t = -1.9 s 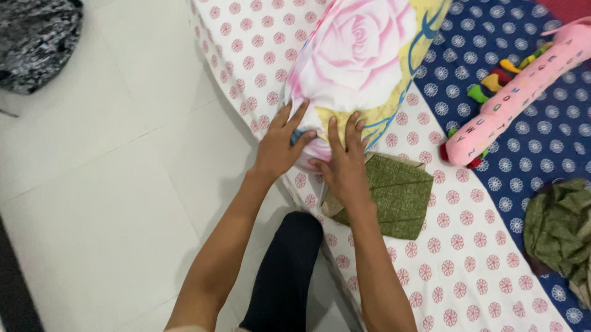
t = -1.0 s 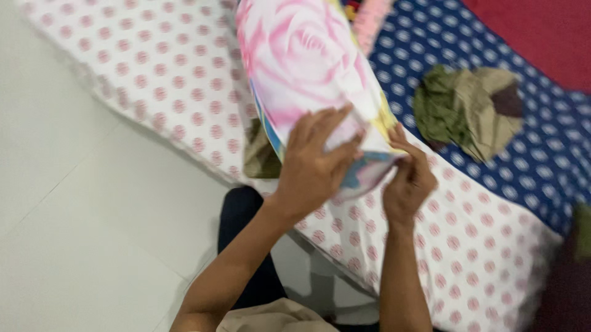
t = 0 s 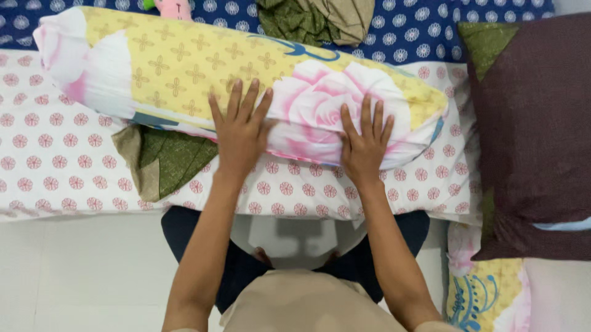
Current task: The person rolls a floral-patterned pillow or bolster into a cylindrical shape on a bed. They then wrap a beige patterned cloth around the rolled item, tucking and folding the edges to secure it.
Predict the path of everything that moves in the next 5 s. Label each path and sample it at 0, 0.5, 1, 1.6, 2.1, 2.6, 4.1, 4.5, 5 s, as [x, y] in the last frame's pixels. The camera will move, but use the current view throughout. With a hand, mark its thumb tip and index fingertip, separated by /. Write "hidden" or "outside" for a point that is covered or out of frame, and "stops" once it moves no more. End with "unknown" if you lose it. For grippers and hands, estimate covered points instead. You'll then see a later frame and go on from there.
floral bolster pillow: [245, 88] [273, 137] [281, 130] [255, 163] [239, 133] [276, 146] stops
beige, green and maroon cloth cover: [316, 20] [316, 20] [316, 20] [316, 20] [316, 20] [316, 20] [319, 74] [306, 100] [310, 119]
left hand: [275, 121]/[269, 92] [321, 141]/[325, 133] [259, 122]/[253, 108] [276, 135]/[273, 129] [284, 100]/[277, 85] [296, 93]/[285, 56] [293, 111]/[298, 84] [293, 130]/[296, 106] [306, 166]/[291, 137]
right hand: [342, 129]/[342, 105] [401, 144]/[398, 130] [336, 136]/[338, 117] [323, 143]/[335, 115] [325, 117]/[340, 85] [316, 98]/[334, 58] [326, 114]/[325, 83] [327, 121]/[322, 89] [312, 160]/[319, 141]

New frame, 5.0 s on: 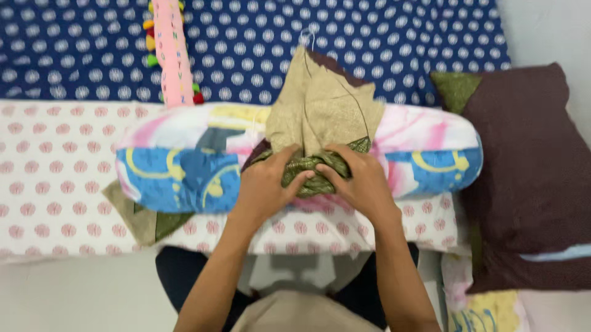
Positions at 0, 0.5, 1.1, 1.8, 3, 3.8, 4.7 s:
beige, green and maroon cloth cover: [316, 124] [332, 104] [318, 114] [305, 104] [264, 101] [241, 107] [202, 107]
left hand: [314, 172]/[298, 143] [287, 166]/[296, 136] [240, 152]/[238, 122] [248, 139]/[248, 72] [255, 144]/[270, 134] [152, 121]/[161, 97] [282, 128]/[292, 105]
right hand: [320, 167]/[327, 147] [319, 178]/[337, 145] [412, 124]/[410, 109] [353, 175]/[339, 148] [342, 122]/[338, 109] [305, 142]/[296, 133] [299, 127]/[309, 103]

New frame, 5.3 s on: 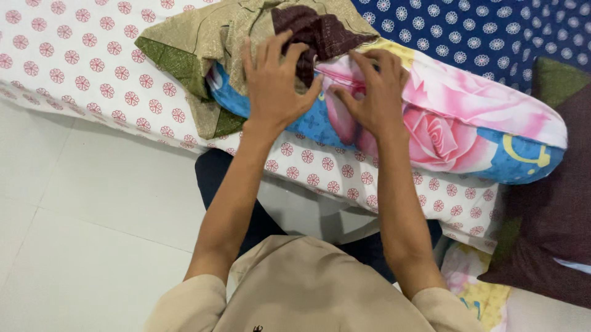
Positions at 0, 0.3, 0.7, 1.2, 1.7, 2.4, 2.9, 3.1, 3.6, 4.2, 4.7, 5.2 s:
floral bolster pillow: [383, 113] [383, 108] [408, 145] [409, 151] [394, 163] [369, 157] [358, 161] [374, 171] [374, 176] [390, 174] [366, 204] [365, 199]
beige, green and maroon cloth cover: [254, 41] [240, 48] [223, 66] [215, 60] [189, 66] [179, 65] [179, 66] [183, 61] [182, 72] [192, 69] [187, 66] [186, 73]
left hand: [318, 78]/[302, 46] [299, 61]/[286, 51] [253, 35]/[242, 36] [285, 66]/[259, 53] [238, 40]/[227, 39] [215, 81]/[211, 79] [228, 63]/[210, 63] [230, 81]/[220, 78] [252, 75]/[256, 61] [233, 67]/[246, 54] [243, 74]/[257, 79] [239, 78]/[255, 76]
right hand: [333, 94]/[353, 58] [321, 91]/[326, 60] [368, 126]/[353, 111] [287, 124]/[290, 92] [335, 132]/[335, 124] [249, 129]/[252, 69] [313, 98]/[308, 92] [350, 83]/[347, 84] [298, 106]/[297, 98] [267, 121]/[269, 111] [314, 107]/[325, 102] [297, 140]/[270, 80]

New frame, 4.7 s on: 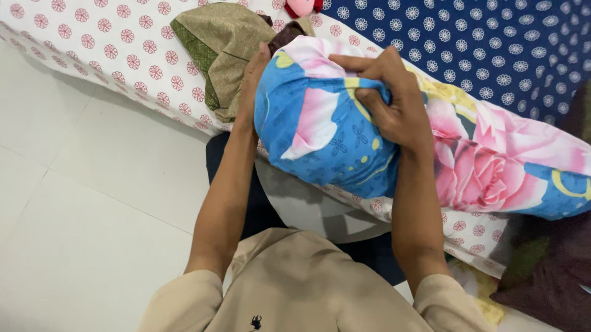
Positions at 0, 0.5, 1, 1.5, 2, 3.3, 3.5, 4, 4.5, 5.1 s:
floral bolster pillow: [420, 143] [412, 148] [409, 150] [438, 148] [438, 139] [429, 109] [430, 104] [427, 106] [415, 86] [407, 87]
beige, green and maroon cloth cover: [231, 44] [230, 48] [231, 54] [257, 50] [250, 51] [273, 26] [279, 26] [267, 28] [238, 43] [233, 47]
left hand: [282, 59]/[293, 67] [279, 59]/[293, 61] [279, 68]/[297, 67] [296, 78]/[299, 68] [309, 93]/[292, 69] [267, 60]/[263, 44] [253, 28]/[252, 9] [260, 53]/[257, 44] [280, 76]/[277, 66] [267, 81]/[266, 69]
right hand: [350, 90]/[362, 87] [326, 125]/[308, 65] [327, 125]/[302, 62] [338, 66]/[351, 1] [312, 72]/[326, 24] [350, 65]/[385, 11] [349, 72]/[377, 19] [343, 63]/[369, 2] [322, 34]/[328, 6] [299, 83]/[269, 32]

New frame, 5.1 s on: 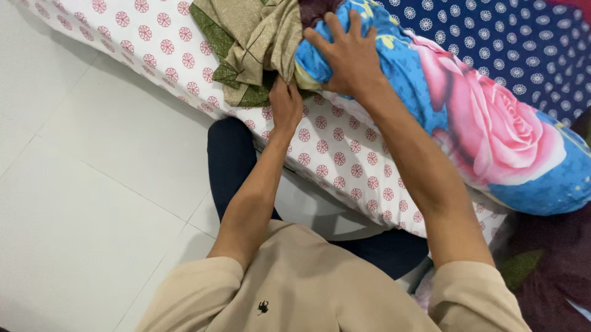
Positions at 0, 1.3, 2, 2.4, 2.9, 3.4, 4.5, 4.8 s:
floral bolster pillow: [439, 109] [451, 117] [459, 127] [442, 141] [440, 148] [432, 154] [447, 139] [437, 133]
beige, green and maroon cloth cover: [260, 39] [277, 37] [272, 47] [262, 50] [262, 39] [277, 42] [266, 25] [252, 16]
left hand: [291, 80]/[291, 67] [295, 72]/[286, 57] [302, 103]/[300, 90] [262, 94]/[256, 98] [306, 49]/[295, 46] [335, 63]/[329, 65] [305, 86]/[296, 76] [287, 52]/[281, 43]
right hand: [325, 88]/[305, 31] [338, 55]/[349, 41] [335, 92]/[343, 83] [308, 135]/[311, 128] [315, 109]/[342, 32] [302, 134]/[311, 86] [334, 114]/[351, 59] [322, 80]/[343, 18]

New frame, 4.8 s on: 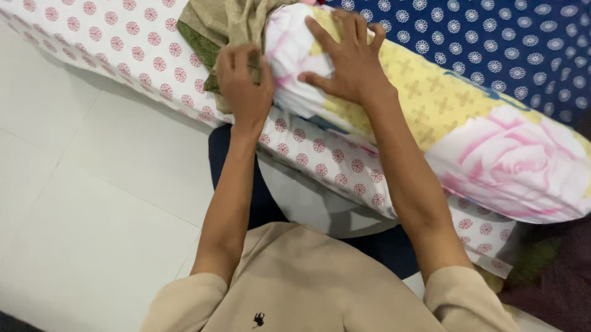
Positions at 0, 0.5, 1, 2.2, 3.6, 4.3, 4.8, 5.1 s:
floral bolster pillow: [420, 115] [409, 123] [420, 136] [440, 140] [429, 152] [440, 135] [433, 130] [432, 139]
beige, green and maroon cloth cover: [226, 30] [234, 31] [250, 46] [263, 43] [256, 42] [252, 33] [244, 26] [247, 31]
left hand: [264, 58]/[257, 49] [269, 52]/[261, 47] [316, 75]/[315, 67] [302, 95]/[293, 92] [327, 44]/[317, 46] [292, 80]/[282, 78] [296, 39]/[287, 39] [306, 55]/[301, 57]
right hand: [301, 79]/[311, 17] [296, 126]/[291, 72] [301, 124]/[296, 87] [325, 134]/[333, 88] [341, 122]/[369, 60] [335, 147]/[344, 83] [311, 101]/[314, 55] [298, 108]/[301, 66]

